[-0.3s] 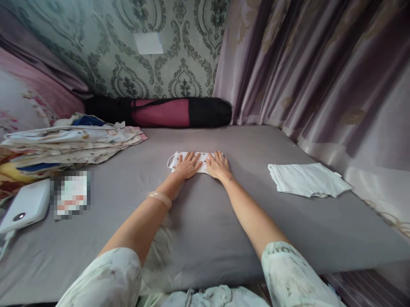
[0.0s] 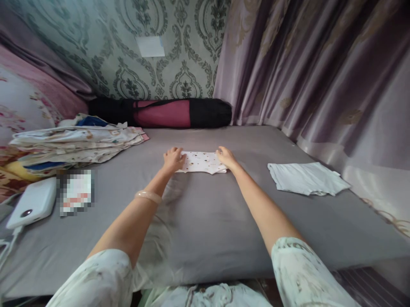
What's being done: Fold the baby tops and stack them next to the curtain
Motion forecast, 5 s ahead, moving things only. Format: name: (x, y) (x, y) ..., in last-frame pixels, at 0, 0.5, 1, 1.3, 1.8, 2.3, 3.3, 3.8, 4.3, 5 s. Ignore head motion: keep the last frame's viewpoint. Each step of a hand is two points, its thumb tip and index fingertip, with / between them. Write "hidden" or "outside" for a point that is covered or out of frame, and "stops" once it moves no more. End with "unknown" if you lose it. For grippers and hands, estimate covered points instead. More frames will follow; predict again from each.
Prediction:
folded white baby top with small dots: (201, 162) (200, 162) (200, 162) (201, 162) (228, 163) (286, 166) (322, 176) (311, 177) (316, 177) (316, 178)
left hand: (185, 155)/(184, 151) (179, 158)/(171, 162) (182, 158)/(176, 159) (182, 157)/(176, 159) (204, 156)/(197, 155) (252, 160)/(247, 161) (289, 172)/(283, 174) unknown
right hand: (218, 152)/(218, 150) (221, 157)/(225, 163) (219, 158)/(221, 161) (221, 159)/(221, 162) (246, 157)/(253, 157) (299, 161)/(306, 163) (338, 168)/(344, 166) (338, 170)/(342, 167) (338, 172)/(333, 170) (311, 168)/(311, 165)

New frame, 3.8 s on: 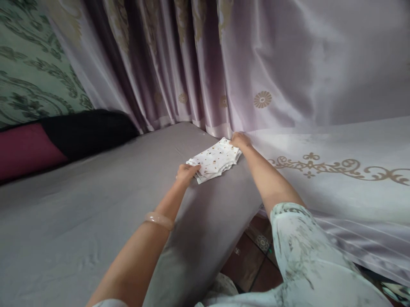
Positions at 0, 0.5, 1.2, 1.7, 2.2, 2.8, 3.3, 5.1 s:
right hand: (231, 143)/(232, 139) (231, 145)/(229, 144) (216, 149)/(217, 146) (212, 148)/(213, 144) (204, 157)/(206, 151) (190, 164)/(190, 157) (191, 165)/(190, 159) (87, 217)/(92, 204)

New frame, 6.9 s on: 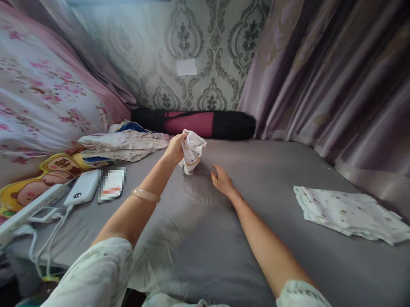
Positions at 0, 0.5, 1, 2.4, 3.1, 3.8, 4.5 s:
long-sleeved lion print baby top: (193, 150) (212, 161) (232, 165) (230, 159) (219, 177) (217, 175) (216, 146)
left hand: (190, 133)/(188, 136) (215, 144)/(208, 150) (224, 147)/(221, 153) (200, 139)/(195, 138) (205, 159)/(202, 157) (196, 156)/(191, 158) (179, 109)/(183, 109)
right hand: (213, 172)/(211, 165) (228, 154)/(225, 152) (262, 150)/(252, 146) (265, 144)/(265, 149) (246, 158)/(243, 156) (241, 159)/(241, 161) (258, 116)/(259, 118)

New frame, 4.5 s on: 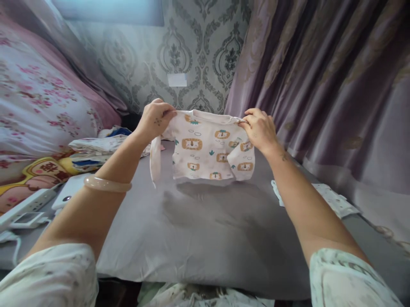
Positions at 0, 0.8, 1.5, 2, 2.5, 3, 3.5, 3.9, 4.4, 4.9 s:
long-sleeved lion print baby top: (205, 148) (207, 137) (209, 140) (210, 141) (200, 171) (203, 199) (204, 196) (204, 182) stops
left hand: (174, 114)/(177, 114) (187, 114)/(186, 116) (184, 114)/(185, 115) (179, 117)/(182, 118) (169, 119)/(170, 122) (184, 163)/(187, 163) (184, 160)/(186, 160) (188, 153)/(188, 154) (191, 153)/(191, 156) (194, 154)/(193, 154)
right hand: (237, 121)/(238, 123) (241, 112)/(240, 113) (237, 116)/(238, 120) (234, 118)/(238, 124) (238, 127)/(242, 136) (220, 164)/(225, 166) (222, 164)/(225, 165) (221, 158)/(224, 158) (217, 155)/(217, 156) (215, 155)/(215, 156)

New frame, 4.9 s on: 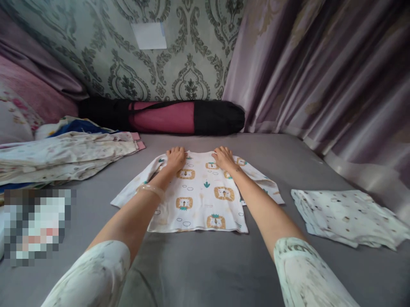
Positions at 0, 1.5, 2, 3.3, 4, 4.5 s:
left hand: (186, 153)/(184, 153) (232, 168)/(232, 161) (233, 169)/(233, 163) (235, 171)/(234, 163) (237, 173)/(234, 163) (239, 173)/(234, 162)
right hand: (213, 154)/(213, 153) (295, 178)/(281, 171) (280, 173)/(280, 170) (237, 155)/(233, 154) (243, 166)/(246, 159) (264, 167)/(264, 163)

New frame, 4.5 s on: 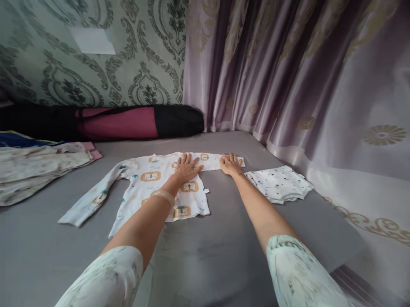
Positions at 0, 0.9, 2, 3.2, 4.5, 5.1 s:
long-sleeved lion print baby top: (162, 188) (162, 188) (167, 183) (173, 184) (171, 184) (168, 186)
left hand: (202, 166)/(198, 158) (149, 189)/(151, 179) (75, 196)/(66, 200) (83, 166)/(80, 161) (107, 175)/(107, 173) (124, 177)/(129, 180)
right hand: (222, 158)/(224, 155) (170, 160)/(176, 153) (136, 163)/(138, 159) (130, 167)/(137, 158) (131, 171)/(131, 165) (118, 226)/(117, 222)

